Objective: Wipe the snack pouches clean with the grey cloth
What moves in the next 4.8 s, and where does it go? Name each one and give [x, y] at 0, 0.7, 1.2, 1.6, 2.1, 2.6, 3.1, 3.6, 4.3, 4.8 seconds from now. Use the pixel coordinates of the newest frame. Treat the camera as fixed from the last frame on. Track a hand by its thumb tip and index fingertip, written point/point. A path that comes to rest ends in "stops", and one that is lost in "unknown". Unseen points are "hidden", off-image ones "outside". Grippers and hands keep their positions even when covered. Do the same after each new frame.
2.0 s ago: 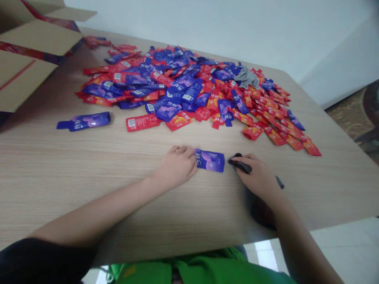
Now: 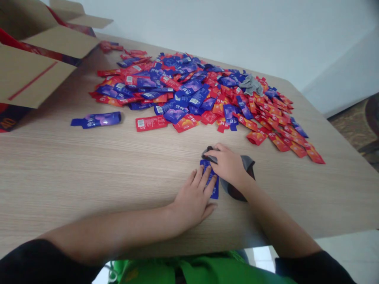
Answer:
purple snack pouch: [210, 177] [215, 179] [215, 179] [216, 178] [215, 178] [214, 177] [216, 178] [211, 167] [204, 167] [203, 167]
dark grey cloth: [233, 175] [239, 182] [240, 183] [242, 182] [243, 183] [238, 180] [255, 200] [251, 196] [234, 180] [233, 177]
left hand: [217, 206]/[216, 177] [217, 200]/[217, 176] [217, 200]/[217, 176] [218, 200]/[217, 175] [218, 199]/[217, 175] [220, 201]/[215, 174] [214, 176]/[214, 163] [210, 182]/[199, 163] [213, 194]/[205, 169] [214, 193]/[203, 170]
right hand: [212, 160]/[205, 156] [219, 162]/[213, 158] [221, 164]/[213, 160] [221, 161]/[214, 157] [221, 160]/[216, 155] [219, 159]/[214, 153] [241, 172]/[236, 164] [232, 166]/[227, 159] [208, 164]/[203, 156] [206, 164]/[200, 160]

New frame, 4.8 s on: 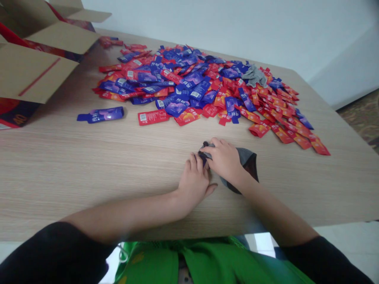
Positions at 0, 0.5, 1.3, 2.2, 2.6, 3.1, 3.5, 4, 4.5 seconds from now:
purple snack pouch: [204, 159] [210, 159] [215, 160] [204, 161] [209, 159] [214, 159] [216, 159] [215, 159] [203, 164]
dark grey cloth: [233, 168] [241, 175] [254, 186] [232, 175] [239, 179] [249, 185] [254, 190] [254, 186] [232, 176]
right hand: [207, 156]/[201, 153] [219, 156]/[216, 152] [236, 160]/[232, 156] [207, 159]/[203, 156] [217, 161]/[211, 157] [228, 161]/[222, 156] [236, 163]/[231, 159] [236, 154]/[231, 150] [204, 162]/[198, 157]

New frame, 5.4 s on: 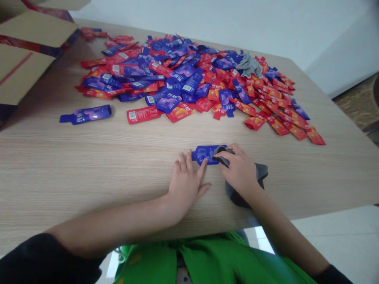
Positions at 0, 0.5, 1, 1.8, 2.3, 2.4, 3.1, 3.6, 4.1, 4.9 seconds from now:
purple snack pouch: [208, 155] [210, 153] [210, 153] [209, 152] [211, 148] [214, 146] [211, 122] [209, 80] [184, 57] [187, 51]
dark grey cloth: [240, 181] [248, 185] [249, 182] [247, 182] [246, 180] [246, 173] [239, 159] [237, 152] stops
left hand: [207, 184]/[205, 158] [207, 184]/[205, 158] [203, 179]/[194, 156] [202, 175]/[195, 155] [207, 162]/[199, 152] [208, 158]/[202, 144] [200, 120]/[204, 122] [207, 82]/[200, 89] [181, 55]/[177, 55] [188, 59]/[194, 50]
right hand: [223, 161]/[216, 156] [232, 157]/[227, 154] [228, 155]/[222, 149] [226, 159]/[221, 155] [234, 150]/[227, 147] [239, 142]/[232, 138] [234, 130]/[233, 122] [214, 75]/[212, 83] [196, 59]/[199, 62] [199, 69]/[201, 62]

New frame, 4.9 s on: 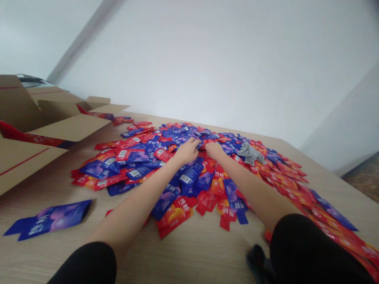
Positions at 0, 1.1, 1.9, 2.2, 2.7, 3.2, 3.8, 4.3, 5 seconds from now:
dark grey cloth: [259, 267] [259, 267] outside outside outside outside outside outside outside
red snack pouch: [203, 147] [219, 283] outside outside outside outside outside outside hidden
left hand: [195, 149]/[201, 142] [207, 243]/[211, 243] outside outside outside outside outside outside outside
right hand: [205, 153]/[207, 147] outside/[206, 266] [261, 275]/[255, 247] [271, 280]/[265, 256] outside/[214, 273] outside outside outside outside

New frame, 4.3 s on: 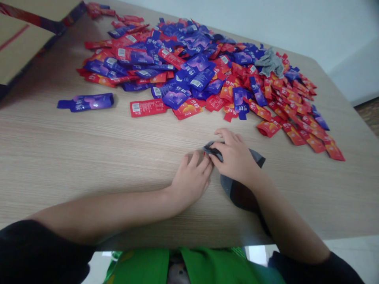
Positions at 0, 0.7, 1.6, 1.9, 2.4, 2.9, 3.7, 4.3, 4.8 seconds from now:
dark grey cloth: [238, 181] [238, 180] [253, 191] [257, 191] [233, 189] [233, 187] [252, 194] [257, 193] [234, 188]
red snack pouch: [207, 156] hidden [225, 155] [228, 157] [224, 155] stops
right hand: [212, 154]/[211, 151] [211, 153]/[205, 152] [239, 157]/[236, 148] [255, 154]/[249, 142] [214, 156]/[204, 146] [212, 157]/[204, 153] [247, 161]/[236, 152] [257, 156]/[248, 144] [216, 157]/[207, 151]

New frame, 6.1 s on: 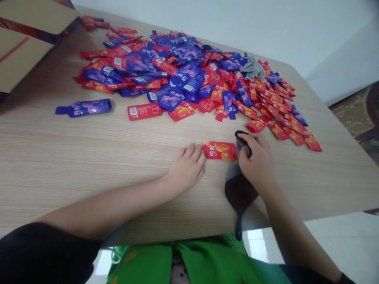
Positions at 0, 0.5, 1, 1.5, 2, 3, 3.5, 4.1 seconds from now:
dark grey cloth: [243, 180] [231, 186] [242, 190] [247, 191] [233, 188] [248, 191] [243, 190] [248, 184]
right hand: [242, 149]/[236, 136] [214, 158]/[206, 150] [232, 158]/[225, 150] [244, 156]/[236, 148] [215, 158]/[206, 152] [242, 157]/[234, 148] [227, 161]/[218, 156] [243, 149]/[236, 140]

